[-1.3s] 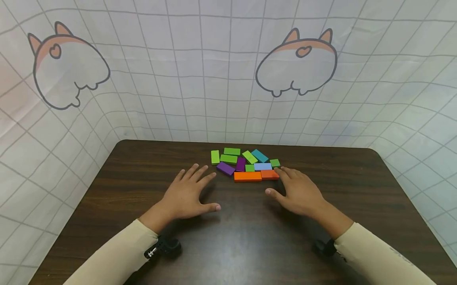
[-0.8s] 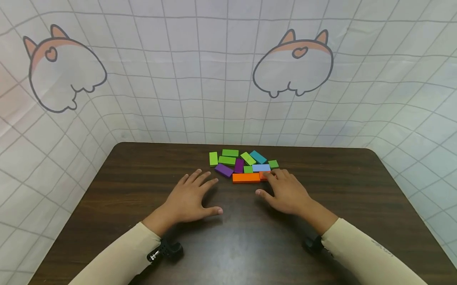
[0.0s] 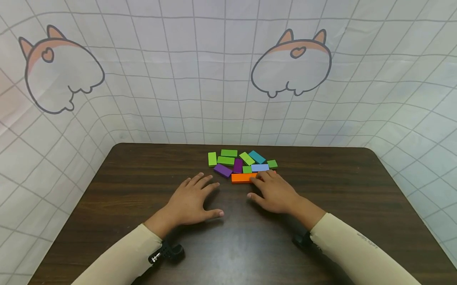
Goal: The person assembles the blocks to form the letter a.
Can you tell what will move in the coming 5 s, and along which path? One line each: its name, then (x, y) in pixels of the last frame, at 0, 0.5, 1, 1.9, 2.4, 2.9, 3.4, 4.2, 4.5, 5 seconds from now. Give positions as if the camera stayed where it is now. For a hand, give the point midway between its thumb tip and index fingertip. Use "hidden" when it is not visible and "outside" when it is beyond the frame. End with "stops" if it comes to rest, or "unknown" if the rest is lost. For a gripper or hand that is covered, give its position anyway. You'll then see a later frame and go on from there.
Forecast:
long orange block: (244, 178) (244, 183) (253, 189) (257, 189) stops
left hand: (221, 195) (224, 197) (228, 199) (252, 207) stops
right hand: (248, 185) (250, 186) (253, 191) (255, 188) (256, 188) (266, 171) (270, 165) (277, 167) stops

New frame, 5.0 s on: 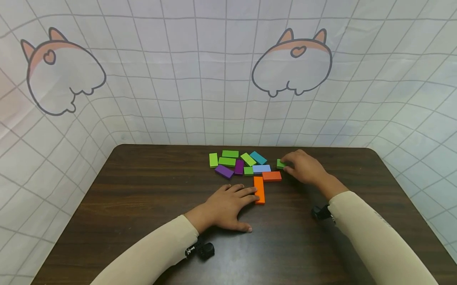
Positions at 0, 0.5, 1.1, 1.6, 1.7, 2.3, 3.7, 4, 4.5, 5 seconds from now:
small green square block: (281, 164) (279, 171) (272, 188) (268, 203) (267, 205) (264, 209) stops
right hand: (280, 165) (278, 173) (273, 190) (268, 203) (267, 204) (264, 209) (258, 197) stops

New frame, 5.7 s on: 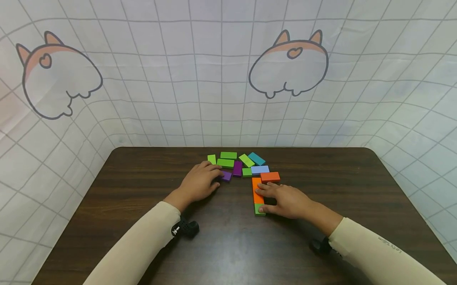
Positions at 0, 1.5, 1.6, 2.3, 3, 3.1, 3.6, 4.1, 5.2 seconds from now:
purple rectangular block: (225, 176) (242, 182) stops
lime green rectangular block: (212, 160) (212, 160) (212, 160) (212, 160) (212, 160) (212, 160) (213, 159) (210, 161) (206, 170)
left hand: (221, 178) (238, 182) (238, 181) (240, 180) (238, 177) (235, 175) (220, 167) (215, 170) (203, 169)

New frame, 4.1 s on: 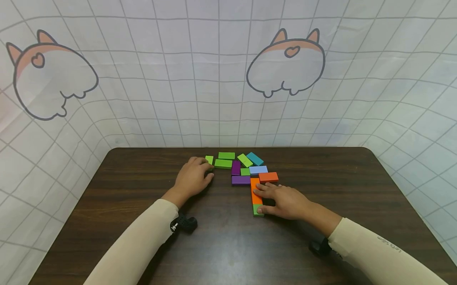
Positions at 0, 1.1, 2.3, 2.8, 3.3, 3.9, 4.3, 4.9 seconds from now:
lime green rectangular block: (208, 161) (204, 170) (219, 178) (221, 180) stops
left hand: (213, 170) (202, 169) (215, 176) (218, 178) stops

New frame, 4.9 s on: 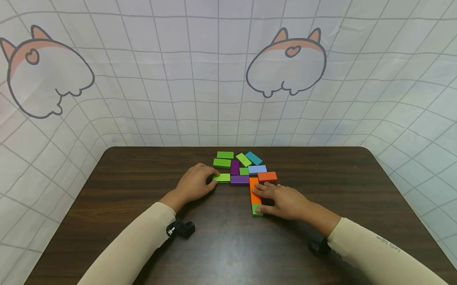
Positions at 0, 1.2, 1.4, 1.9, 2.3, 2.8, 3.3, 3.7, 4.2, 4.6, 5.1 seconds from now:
green rectangular block: (222, 163) (223, 164) (221, 163) (213, 165) (206, 166) (201, 167) (200, 169) (200, 169) (199, 172) (203, 174) (221, 192)
left hand: (218, 177) (219, 167) (218, 167) (211, 168) (206, 169) (200, 171) (200, 172) (201, 168) (200, 172) (204, 177) (220, 194)

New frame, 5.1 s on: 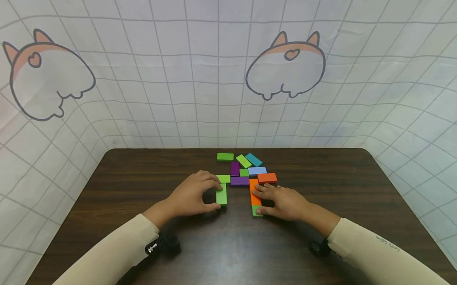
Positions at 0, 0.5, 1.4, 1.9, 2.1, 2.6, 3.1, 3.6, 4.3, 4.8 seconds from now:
green rectangular block: (221, 195) (240, 216) (250, 231) (252, 232) (254, 229) (258, 228) stops
left hand: (220, 196) (238, 216) (248, 232) (247, 231) (249, 229) (252, 228) (254, 227) (247, 208) (224, 173) (223, 170)

